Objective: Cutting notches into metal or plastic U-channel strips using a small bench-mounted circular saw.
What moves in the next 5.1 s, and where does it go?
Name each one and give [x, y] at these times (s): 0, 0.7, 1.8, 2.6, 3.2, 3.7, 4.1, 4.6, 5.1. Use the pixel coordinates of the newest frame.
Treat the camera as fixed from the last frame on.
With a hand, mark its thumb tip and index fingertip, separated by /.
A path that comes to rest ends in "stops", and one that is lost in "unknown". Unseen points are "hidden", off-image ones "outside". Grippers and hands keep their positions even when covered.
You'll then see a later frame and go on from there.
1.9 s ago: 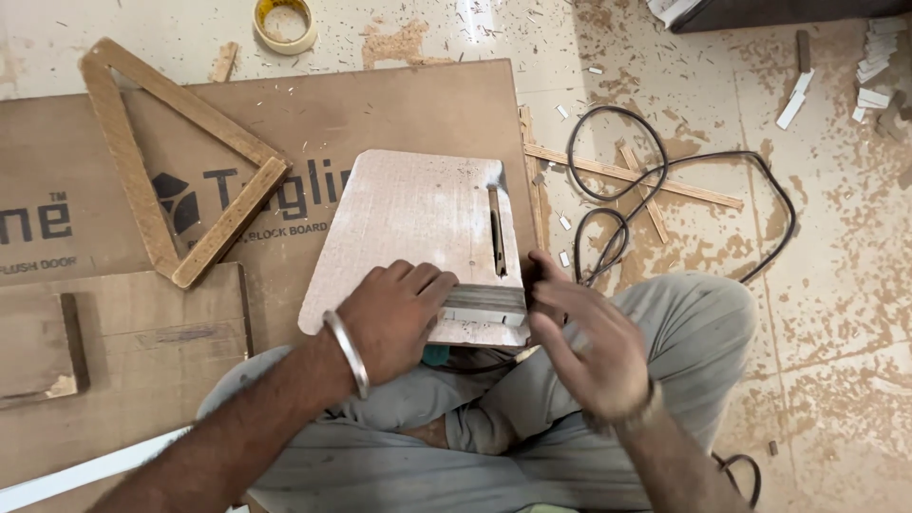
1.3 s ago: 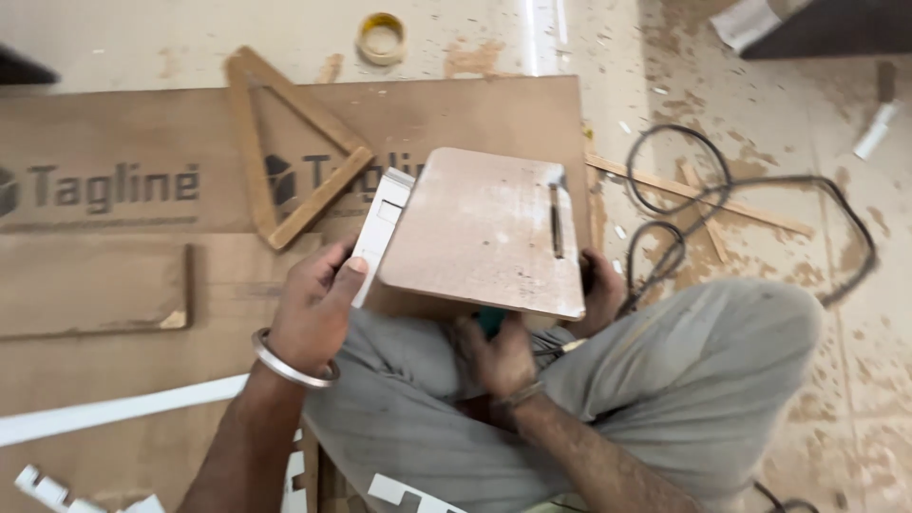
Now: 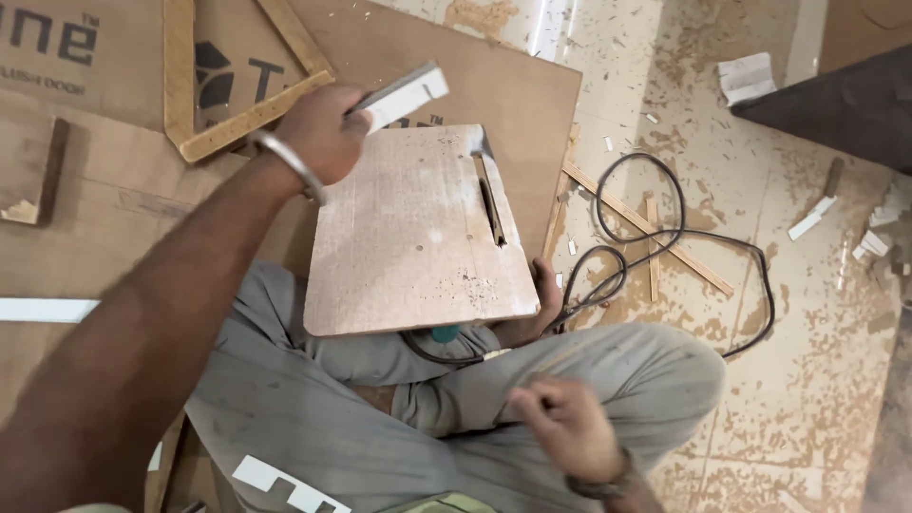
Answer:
stack of white laminate strips: [390, 104] [447, 126] [456, 114] [446, 121] [450, 123] [453, 124] [452, 129] stops
left hand: [365, 116]/[371, 114] [430, 134]/[425, 132] [434, 118]/[435, 121] [425, 133]/[428, 122] [430, 132]/[431, 120] [433, 133]/[433, 117] [433, 140]/[433, 124] [433, 141]/[436, 128] [435, 144]/[439, 131]
right hand: [514, 396]/[535, 414] [504, 121]/[500, 103] [509, 112]/[505, 104] [501, 112]/[494, 103] [504, 116]/[498, 105] [505, 119]/[497, 109] [505, 121]/[498, 109] [507, 125]/[496, 116] [508, 127]/[498, 118]

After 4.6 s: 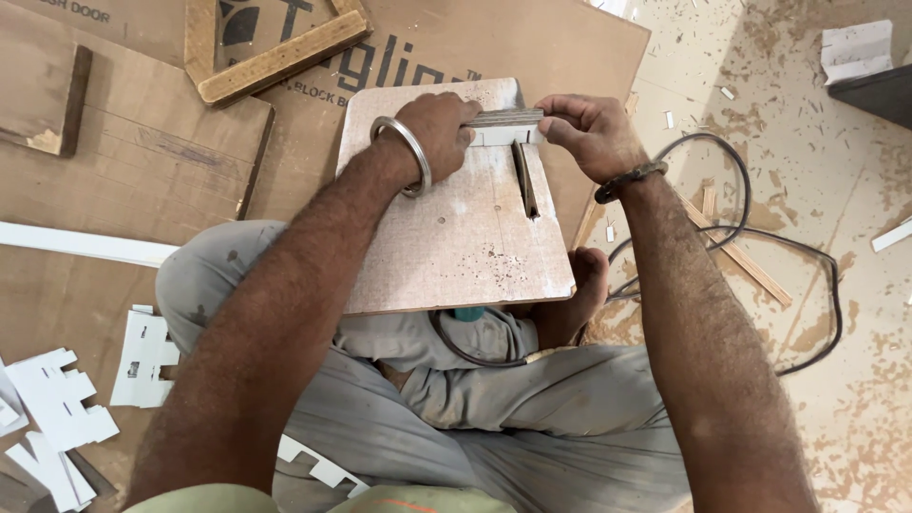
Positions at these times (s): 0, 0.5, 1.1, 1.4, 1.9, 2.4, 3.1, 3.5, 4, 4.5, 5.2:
stack of white laminate strips: [490, 128] [491, 130] [493, 133] [495, 137] [498, 139] [501, 147] [505, 167] [507, 179] [543, 168] [514, 70] [497, 75]
left hand: [471, 136]/[474, 124] [472, 139]/[476, 127] [475, 141]/[480, 127] [477, 144]/[481, 134] [478, 147]/[482, 134] [482, 152]/[485, 143] [486, 173]/[490, 165] [487, 184]/[484, 176] [511, 183]/[529, 147] [491, 70]/[495, 53] [479, 72]/[484, 71]
right hand: [545, 126]/[535, 117] [546, 128]/[536, 119] [549, 131]/[539, 124] [550, 135]/[541, 129] [553, 140]/[546, 127] [555, 147]/[545, 137] [561, 169]/[554, 159] [564, 180]/[559, 165] [599, 187]/[603, 158] [571, 74]/[572, 48] [551, 78]/[541, 67]

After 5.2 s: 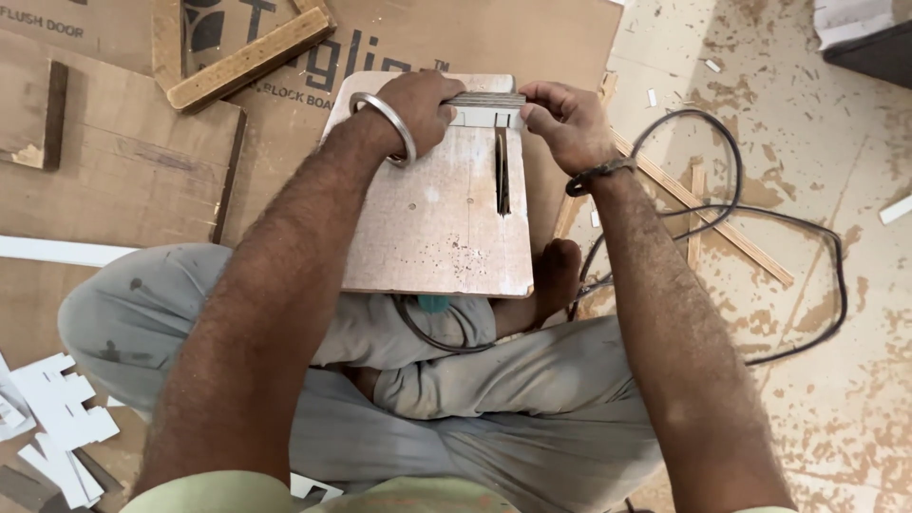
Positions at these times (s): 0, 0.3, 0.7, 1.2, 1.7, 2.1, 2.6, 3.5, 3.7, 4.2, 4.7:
stack of white laminate strips: [472, 110] [472, 115] [475, 121] [475, 123] [478, 129] [479, 130] [480, 136] [481, 144] [484, 149] [487, 161] [492, 180]
left hand: [452, 110]/[459, 106] [450, 116]/[460, 109] [452, 123]/[460, 112] [451, 127]/[459, 122] [455, 134]/[462, 129] [458, 135]/[463, 127] [460, 139]/[464, 135] [463, 148]/[468, 142] [461, 152]/[470, 146] [465, 165]/[470, 156] [469, 182]/[474, 172]
right hand: [526, 109]/[516, 98] [524, 115]/[516, 103] [526, 120]/[518, 112] [527, 123]/[518, 111] [528, 131]/[521, 119] [530, 134]/[521, 121] [532, 138]/[524, 125] [533, 147]/[525, 138] [533, 151]/[526, 143] [539, 168]/[532, 156] [542, 188]/[535, 177]

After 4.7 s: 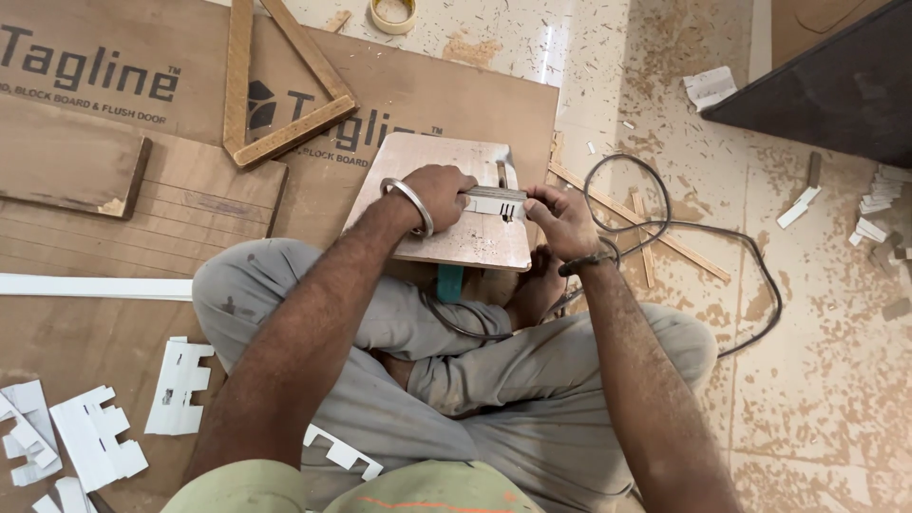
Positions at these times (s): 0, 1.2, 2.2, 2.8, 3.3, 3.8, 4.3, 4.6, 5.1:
stack of white laminate strips: [483, 201] [496, 176] [488, 166] [490, 171] [490, 172] [490, 175] [490, 177] stops
left hand: [464, 201]/[468, 195] [478, 174]/[481, 171] [469, 166]/[475, 160] [471, 170]/[477, 163] [472, 170]/[479, 162] [474, 171]/[478, 170] [473, 174]/[477, 174] stops
right hand: [526, 205]/[519, 198] [541, 183]/[538, 176] [527, 173]/[524, 166] [532, 176]/[526, 170] [532, 180]/[527, 172] [532, 182]/[528, 176] [532, 184]/[527, 179] [533, 186]/[528, 180] [534, 191]/[528, 184]

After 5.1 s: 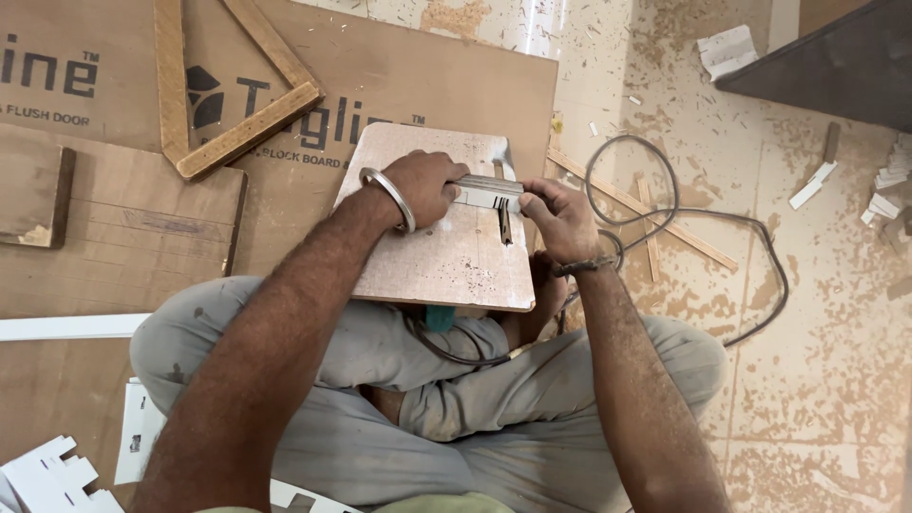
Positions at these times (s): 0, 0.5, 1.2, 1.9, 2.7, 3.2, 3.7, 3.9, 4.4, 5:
stack of white laminate strips: [476, 191] [479, 206] [487, 262] [512, 192] [470, 176] [470, 179] stops
left hand: [456, 191]/[457, 188] [459, 207]/[462, 195] [461, 270]/[470, 243] [482, 197]/[488, 174] [454, 175]/[453, 168] [452, 179]/[453, 170] stops
right hand: [524, 199]/[517, 188] [528, 214]/[522, 201] [540, 273]/[538, 255] [566, 205]/[571, 179] [515, 181]/[513, 175] [517, 184]/[513, 180] [517, 188]/[515, 184] stops

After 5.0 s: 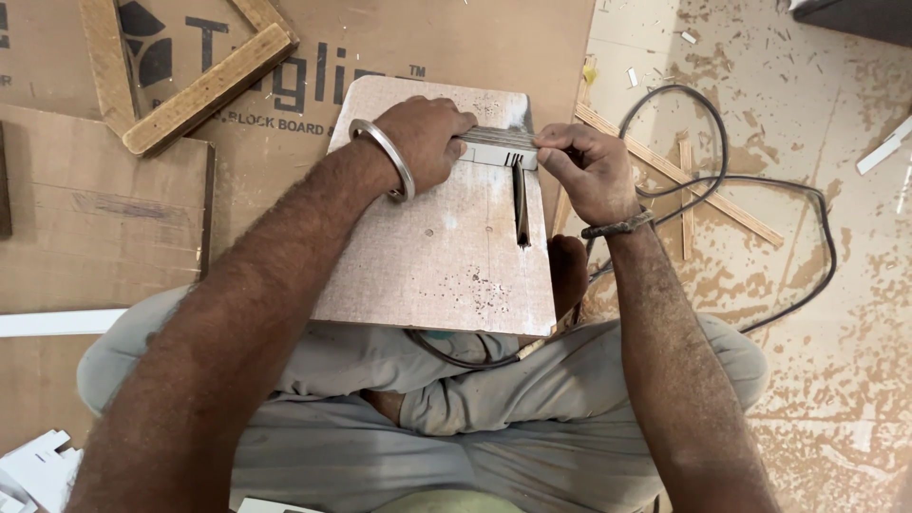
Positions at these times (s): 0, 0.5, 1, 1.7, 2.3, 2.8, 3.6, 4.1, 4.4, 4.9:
left hand: [463, 148]/[463, 132] [465, 150]/[463, 145] [467, 152]/[464, 140] [469, 150]/[469, 141] [470, 153]/[469, 142] [470, 157]/[469, 144] [468, 158]/[468, 142] [472, 162]/[475, 147] stops
right hand: [543, 155]/[541, 149] [545, 156]/[543, 150] [546, 158]/[545, 154] [547, 159]/[546, 153] [550, 160]/[548, 154] [551, 159]/[549, 153] [551, 162]/[549, 154] [551, 169]/[551, 161] stops

